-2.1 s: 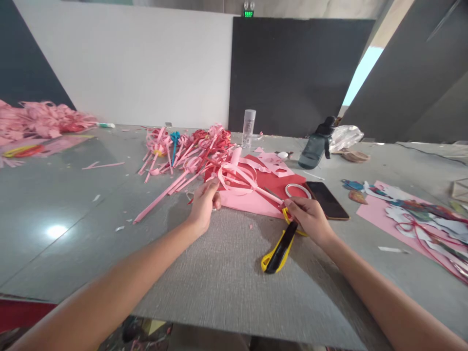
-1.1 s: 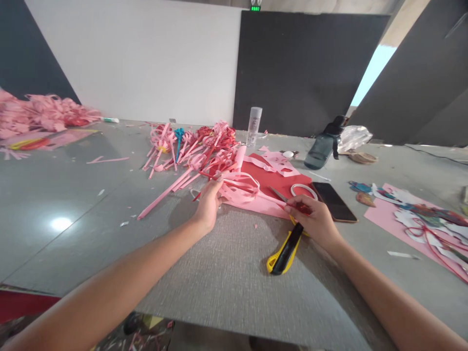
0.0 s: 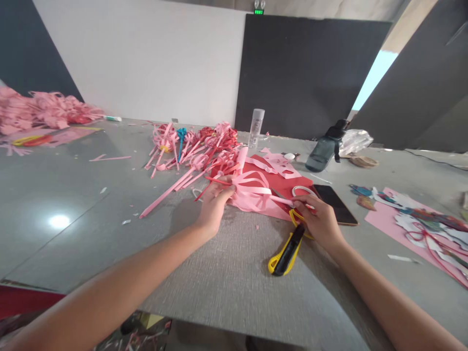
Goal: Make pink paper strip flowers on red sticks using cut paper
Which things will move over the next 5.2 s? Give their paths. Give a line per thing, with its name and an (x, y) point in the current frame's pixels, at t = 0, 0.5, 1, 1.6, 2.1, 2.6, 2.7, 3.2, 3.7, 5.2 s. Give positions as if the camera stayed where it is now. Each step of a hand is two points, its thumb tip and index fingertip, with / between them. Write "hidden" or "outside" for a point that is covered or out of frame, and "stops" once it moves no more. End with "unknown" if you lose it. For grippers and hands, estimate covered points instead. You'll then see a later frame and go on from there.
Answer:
pink paper strip flower on red stick: (252, 192) (259, 198) (260, 196) (267, 197) (266, 197) (266, 196) (266, 196) (267, 195) (272, 168) (296, 150)
left hand: (237, 186)/(235, 181) (247, 191)/(242, 182) (245, 188)/(240, 184) (245, 196)/(248, 195) (247, 197)/(248, 196) (241, 194)/(240, 196) (241, 194)/(241, 195) (244, 194)/(246, 196) (249, 198)/(256, 191) (244, 208)/(242, 213)
right hand: (294, 202)/(290, 202) (291, 204)/(286, 204) (293, 202)/(288, 204) (298, 201)/(294, 201) (299, 201)/(294, 202) (304, 200)/(297, 199) (304, 200)/(297, 199) (304, 200)/(298, 198) (302, 198)/(302, 195) (316, 199)/(316, 187)

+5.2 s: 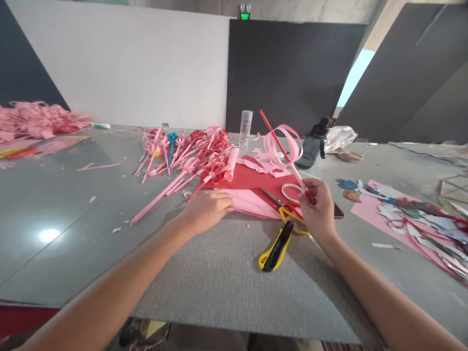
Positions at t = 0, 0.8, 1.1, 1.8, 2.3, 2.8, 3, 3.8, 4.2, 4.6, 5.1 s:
pink paper strip flower on red stick: (283, 149) (271, 158) (267, 163) (270, 170) stops
pink paper sheet: (247, 203) (245, 204) (238, 211) (238, 213) (239, 214) (234, 215) (229, 215) (209, 217) (203, 217) (210, 217) (210, 217)
left hand: (234, 208)/(233, 214) (222, 192)/(228, 194) (221, 187)/(227, 185) (217, 202)/(227, 207) (216, 207)/(226, 211) (219, 198)/(229, 201) (215, 189)/(226, 192) (222, 190)/(224, 191) (223, 192)/(223, 191) (221, 190)/(224, 183) (221, 188)/(224, 185)
right hand: (302, 195)/(302, 184) (298, 198)/(296, 186) (298, 198)/(294, 187) (281, 205)/(274, 194) (276, 218)/(260, 214) (262, 236)/(242, 234) (261, 234)/(244, 232) (211, 279)/(207, 238) outside/(149, 304) outside (193, 290)/(208, 245)

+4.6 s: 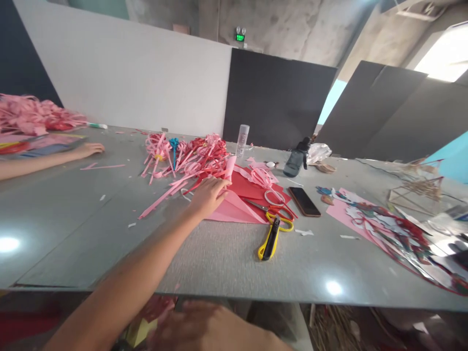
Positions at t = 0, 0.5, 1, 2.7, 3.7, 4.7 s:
pink paper sheet: (231, 208) (233, 207) (234, 209) (251, 199) (227, 179) hidden
yellow and red scissors: (268, 212) (268, 212) (268, 212) hidden (272, 209) (267, 194)
left hand: (228, 191)/(231, 186) (228, 190)/(231, 187) (231, 192)/(233, 191) (236, 192)/(235, 200) (221, 190)/(220, 190) unknown
right hand: outside/(162, 322) (208, 270)/(217, 236) (259, 205)/(254, 206) (283, 195)/(275, 198) (280, 218)/(283, 215) (265, 209)/(270, 208)

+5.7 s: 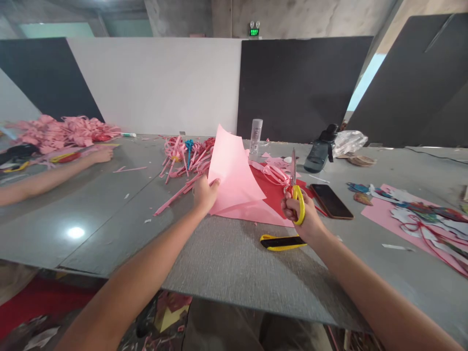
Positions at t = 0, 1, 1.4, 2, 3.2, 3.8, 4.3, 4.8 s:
pink paper sheet: (233, 174) (204, 147) (197, 148) (212, 154) (203, 143) (196, 138) (199, 138) (209, 136)
yellow and red scissors: (295, 183) (272, 195) (270, 195) (298, 182) (273, 199) (273, 197) (274, 196) (279, 196)
left hand: (218, 179)/(217, 175) (205, 168)/(200, 164) (201, 168)/(195, 164) (205, 171)/(200, 165) (205, 168)/(200, 164) (202, 166)/(196, 162) (203, 166)/(197, 162) (214, 170)/(208, 164)
right hand: (286, 204)/(290, 198) (274, 215)/(276, 214) (261, 214)/(276, 210) (312, 173)/(285, 199) (264, 212)/(273, 208) (264, 212)/(273, 208) (265, 208)/(274, 208) (270, 199)/(280, 213)

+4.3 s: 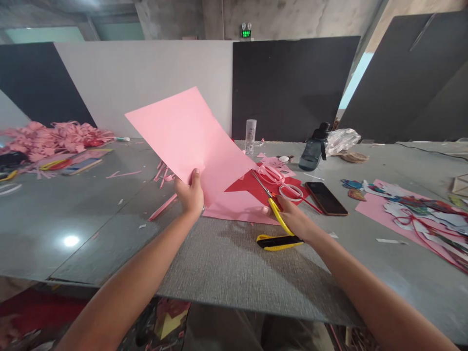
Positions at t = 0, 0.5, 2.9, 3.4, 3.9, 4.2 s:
pink paper sheet: (192, 140) (201, 138) stops
left hand: (197, 169)/(191, 165) (208, 172)/(202, 167) stops
right hand: (260, 208)/(269, 208) (264, 199)/(275, 213) (263, 201)/(275, 211) unknown

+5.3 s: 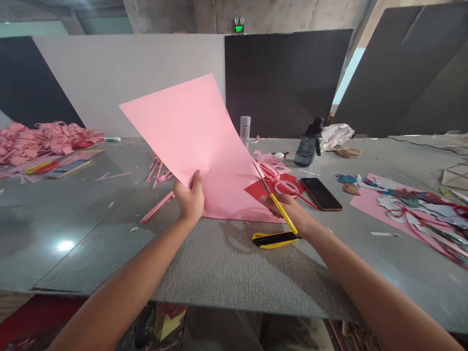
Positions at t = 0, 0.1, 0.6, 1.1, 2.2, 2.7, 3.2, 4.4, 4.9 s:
pink paper sheet: (193, 136) (194, 136) (194, 136) (193, 136) (193, 137) (193, 136) (195, 137) (203, 138) (205, 137)
left hand: (201, 171)/(196, 169) (201, 171)/(196, 170) (201, 171)/(197, 169) (201, 171)/(197, 168) (201, 171)/(196, 167) (201, 170)/(196, 167) (201, 171)/(196, 166) (208, 173)/(203, 170) (210, 175)/(206, 171)

